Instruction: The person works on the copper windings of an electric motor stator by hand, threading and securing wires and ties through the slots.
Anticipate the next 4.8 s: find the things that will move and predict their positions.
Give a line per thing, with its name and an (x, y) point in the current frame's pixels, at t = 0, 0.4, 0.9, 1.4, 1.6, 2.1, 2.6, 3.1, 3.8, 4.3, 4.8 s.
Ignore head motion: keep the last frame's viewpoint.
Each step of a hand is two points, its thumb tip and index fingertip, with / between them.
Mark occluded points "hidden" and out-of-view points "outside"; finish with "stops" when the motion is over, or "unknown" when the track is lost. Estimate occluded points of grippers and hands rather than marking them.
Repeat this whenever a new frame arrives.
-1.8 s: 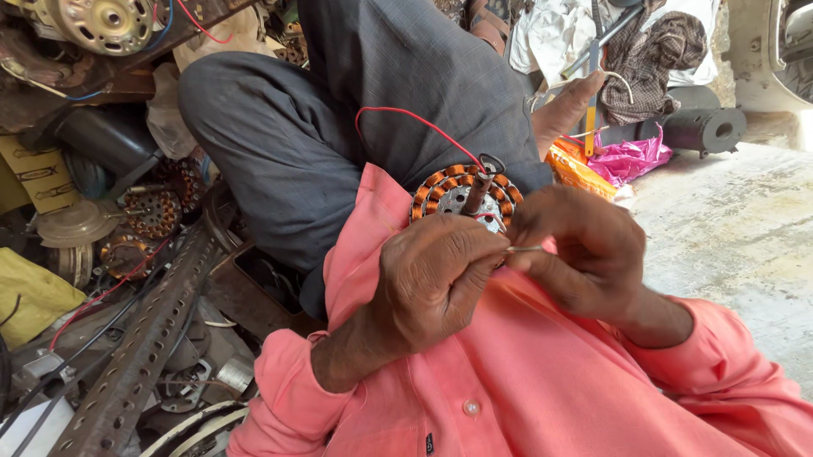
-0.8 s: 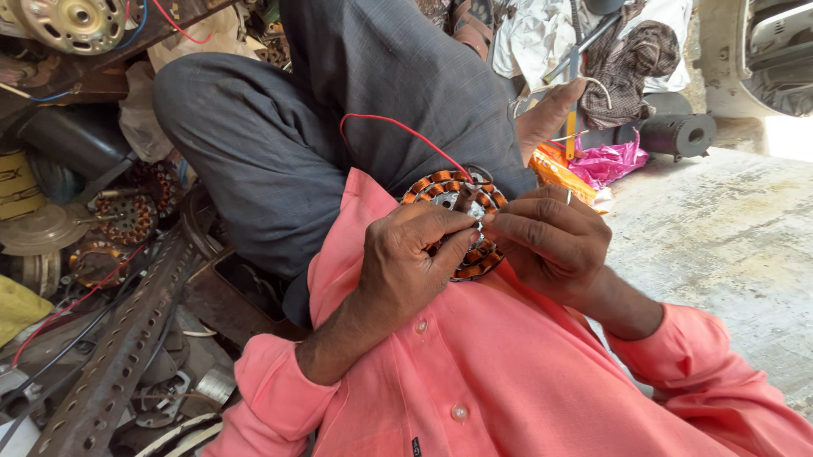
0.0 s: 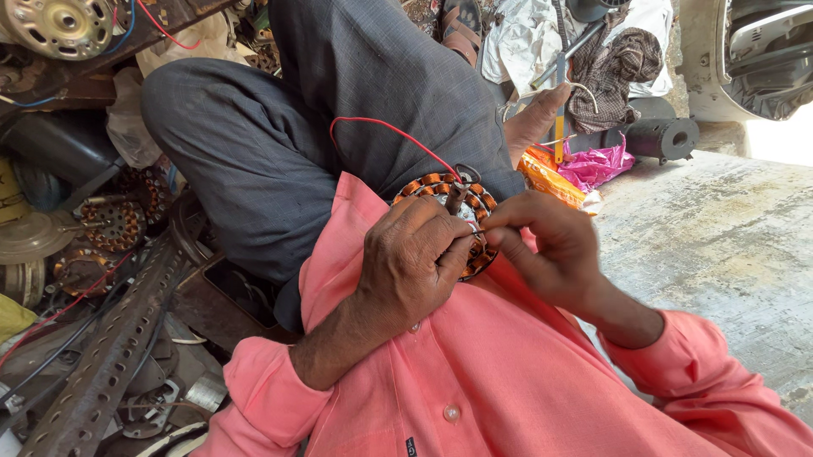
left hand: (471, 237)/(464, 230) (469, 238)/(462, 232) (468, 239)/(458, 234) (460, 243)/(456, 234) (457, 238)/(456, 233) (455, 231)/(457, 222) (469, 248)/(470, 227) (450, 235)/(447, 206) (450, 230)/(442, 196) (465, 239)/(467, 225) (469, 242)/(469, 223)
right hand: (492, 235)/(493, 224) (498, 236)/(495, 220) (487, 240)/(487, 225) (495, 233)/(497, 221) (489, 237)/(487, 229) (476, 241)/(475, 228) (487, 241)/(488, 229) (480, 234)/(485, 222) (489, 236)/(489, 224) (503, 223)/(500, 223) (483, 237)/(493, 229)

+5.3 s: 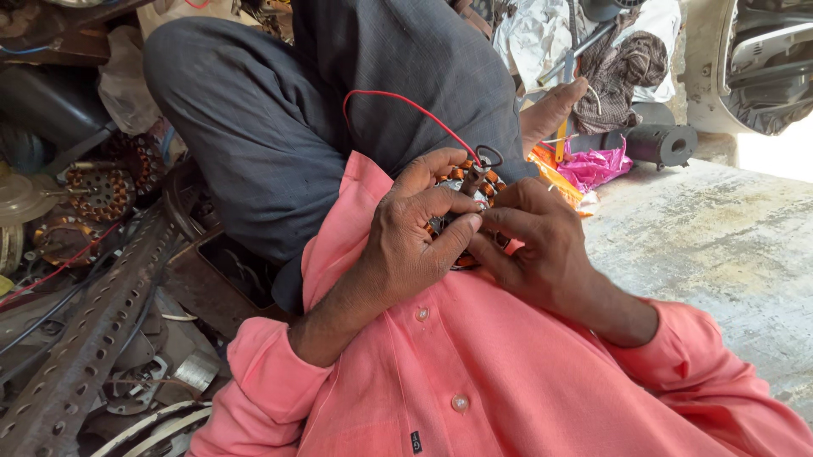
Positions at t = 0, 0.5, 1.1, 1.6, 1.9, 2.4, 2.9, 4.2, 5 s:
left hand: (472, 218)/(474, 202) (467, 221)/(465, 214) (476, 225)/(473, 211) (487, 234)/(476, 231) (492, 237)/(483, 226) (486, 233)/(484, 219) (489, 231)/(487, 217) (482, 232)/(477, 223) (483, 237)/(479, 227)
right hand: (473, 238)/(479, 223) (479, 248)/(486, 231) (509, 221)/(507, 218) (505, 213)/(506, 211) (504, 213)/(503, 212) (511, 207)/(509, 208) (509, 221)/(509, 219) (504, 216)/(503, 214) (512, 238)/(504, 230)

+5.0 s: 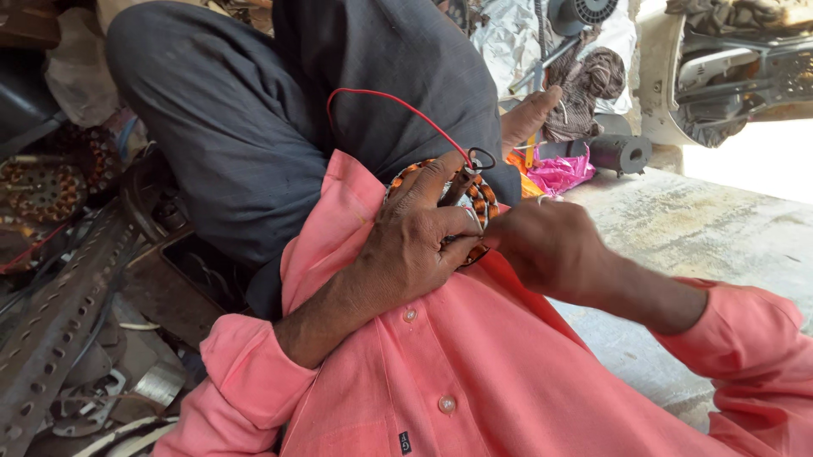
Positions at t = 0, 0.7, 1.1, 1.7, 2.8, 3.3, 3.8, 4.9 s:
copper-wound motor stator: (443, 211) (445, 212) (446, 211) (441, 211) (440, 209) (431, 188) (433, 192) (469, 223)
left hand: (474, 240)/(470, 229) (475, 237)/(470, 228) (471, 244)/(472, 224) (472, 243)/(468, 227) (474, 248)/(469, 224) (447, 221)/(442, 195) (471, 242)/(461, 227) (469, 250)/(478, 238)
right hand: (500, 242)/(492, 234) (496, 225)/(499, 229) (482, 238)/(480, 222) (484, 246)/(499, 221) (508, 61)/(510, 43) unknown

